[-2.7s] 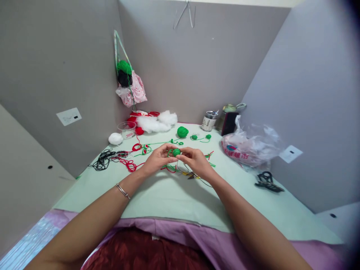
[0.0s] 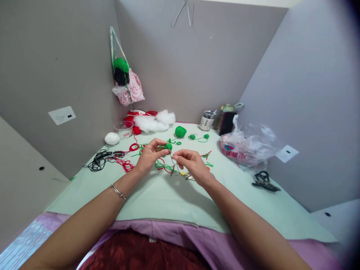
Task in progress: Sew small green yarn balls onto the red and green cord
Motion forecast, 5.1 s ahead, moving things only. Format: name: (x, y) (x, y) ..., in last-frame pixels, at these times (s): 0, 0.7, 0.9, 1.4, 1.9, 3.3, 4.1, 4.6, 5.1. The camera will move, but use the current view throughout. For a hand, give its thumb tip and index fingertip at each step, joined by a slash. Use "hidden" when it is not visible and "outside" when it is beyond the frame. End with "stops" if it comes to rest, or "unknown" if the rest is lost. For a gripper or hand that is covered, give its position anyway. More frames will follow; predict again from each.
small green yarn ball: (169, 146) (171, 148) (172, 149) (171, 153) (174, 160) (173, 156) (174, 158) (171, 152) (166, 149)
needle with black thread: (173, 158) (173, 156) (174, 157) (174, 159) (185, 150) (178, 161) (178, 162) (190, 163) (225, 138)
left hand: (170, 151)/(166, 145) (171, 151)/(168, 148) (173, 152)/(168, 149) (174, 156)/(170, 152) (178, 165)/(175, 158) (175, 159)/(172, 155) (175, 161)/(175, 157) (173, 156)/(171, 150) (166, 148)/(166, 147)
right hand: (174, 156)/(173, 160) (175, 155)/(174, 159) (175, 154)/(175, 158) (174, 157)/(177, 155) (192, 143)/(192, 143) (181, 158)/(182, 159) (179, 160)/(179, 161) (191, 143)/(192, 146) (258, 122)/(267, 126)

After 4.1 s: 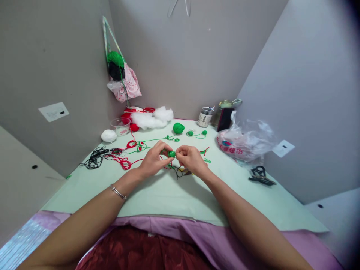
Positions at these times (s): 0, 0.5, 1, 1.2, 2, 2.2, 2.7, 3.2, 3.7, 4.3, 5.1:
small green yarn ball: (172, 154) (169, 149) (163, 146) (161, 146) (169, 153) (171, 154) (169, 147) (170, 153) (169, 148) stops
needle with black thread: (176, 158) (188, 159) (223, 134) (242, 135) (173, 156) (174, 156) (177, 156) (180, 157) (181, 156) (175, 154) (174, 155)
left hand: (173, 158)/(172, 153) (171, 152)/(169, 146) (163, 145)/(163, 144) (164, 147)/(161, 144) (170, 156)/(169, 151) (170, 156)/(170, 153) (171, 151)/(170, 144) (173, 157)/(170, 150) (170, 152)/(169, 145) stops
right hand: (177, 156)/(177, 158) (189, 139)/(190, 142) (256, 117)/(265, 121) (274, 117)/(284, 122) (176, 153)/(173, 155) (177, 154)/(175, 156) (176, 149)/(174, 154) (178, 150)/(178, 152) (184, 145)/(181, 139) (179, 152)/(175, 154) (175, 153)/(173, 155)

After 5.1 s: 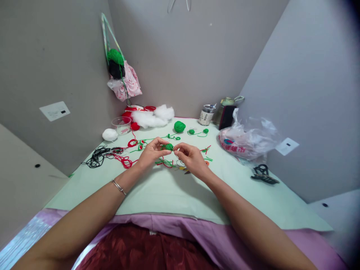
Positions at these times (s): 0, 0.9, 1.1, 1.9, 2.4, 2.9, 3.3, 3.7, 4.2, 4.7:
small green yarn ball: (169, 147) (173, 155) (174, 157) (171, 149) (171, 149) (172, 152) (172, 153) (171, 154) (164, 150) (168, 149)
needle with black thread: (175, 154) (180, 148) (201, 138) (179, 153) (179, 154) (180, 157) (179, 158) (200, 146) (227, 130) (184, 153)
left hand: (172, 151)/(167, 145) (173, 160)/(175, 154) (173, 162)/(175, 157) (172, 152)/(171, 146) (172, 154)/(171, 147) (174, 157)/(173, 149) (176, 156)/(174, 151) (177, 158)/(175, 154) (168, 154)/(167, 150) (172, 153)/(169, 146)
right hand: (176, 152)/(174, 153) (183, 141)/(184, 145) (231, 113)/(230, 121) (182, 148)/(179, 150) (182, 150)/(178, 153) (179, 152)/(177, 154) (178, 153)/(180, 152) (176, 154)/(174, 157) (255, 117)/(255, 121) (186, 145)/(183, 147)

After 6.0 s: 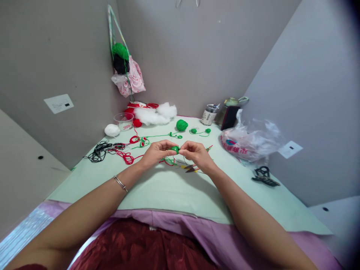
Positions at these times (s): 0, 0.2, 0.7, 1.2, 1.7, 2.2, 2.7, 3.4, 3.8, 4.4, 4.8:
small green yarn ball: (175, 149) (175, 148) (173, 147) (175, 150) (172, 152) (168, 149) (171, 148) (171, 147) (173, 150) stops
needle with black thread: (182, 155) (181, 154) (179, 152) (180, 154) (191, 147) (205, 139) (192, 149) (179, 154) (179, 155) (179, 158) (177, 154)
left hand: (178, 153)/(177, 147) (178, 151)/(176, 146) (176, 149)/(175, 144) (178, 154)/(177, 148) (177, 156)/(175, 152) (170, 153)/(172, 148) (175, 152)/(173, 146) (175, 152)/(173, 146) (176, 154)/(176, 147) (178, 156)/(178, 149) (176, 154)/(176, 148)
right hand: (179, 150)/(182, 153) (179, 149)/(180, 151) (181, 150)/(179, 150) (181, 151)/(181, 151) (179, 154)/(175, 155) (236, 124)/(237, 126) (194, 141)/(191, 140) (182, 152)/(178, 155) (179, 153)/(178, 154) (178, 155)/(178, 153) (179, 152)/(178, 151)

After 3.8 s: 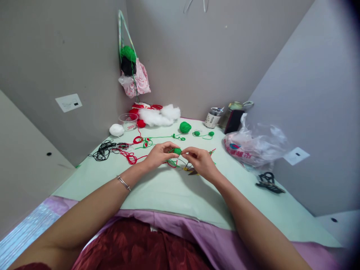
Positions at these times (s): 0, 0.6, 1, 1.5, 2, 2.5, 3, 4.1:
needle with black thread: (183, 157) (183, 160) (181, 156) (189, 146) (209, 145) (208, 152) (188, 157) (189, 153)
left hand: (180, 156)/(180, 149) (182, 159)/(181, 152) (180, 156)/(180, 150) (181, 157)/(182, 153) (176, 150)/(178, 154) (175, 144)/(179, 151) (175, 145)/(181, 150) (177, 149)/(180, 149)
right hand: (183, 155)/(181, 156) (182, 157)/(182, 155) (183, 154)/(182, 153) (199, 139)/(199, 142) (234, 130)/(238, 134) (221, 133)/(219, 134) (189, 149)/(190, 155) (203, 153)/(201, 151)

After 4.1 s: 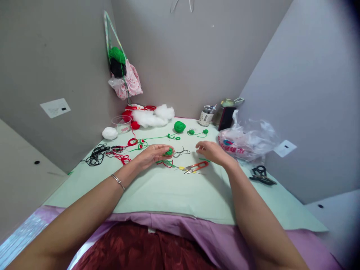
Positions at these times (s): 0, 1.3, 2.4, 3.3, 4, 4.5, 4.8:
needle with black thread: (182, 152) (179, 150) (177, 146) (176, 150) (177, 150) (190, 147) (187, 143)
orange thread snips: (196, 167) (182, 154) (181, 155) (190, 162) stops
left hand: (170, 149)/(173, 149) (174, 160)/(177, 146) (175, 162)/(176, 143) (169, 157)/(171, 137) (171, 148)/(173, 145) (173, 152)/(177, 148) (173, 152)/(175, 156)
right hand: (197, 151)/(195, 149) (180, 152)/(181, 159) (177, 155)/(180, 160) (186, 153)/(184, 156) (180, 143)/(179, 144) (196, 134)/(197, 135) (201, 131)/(202, 132)

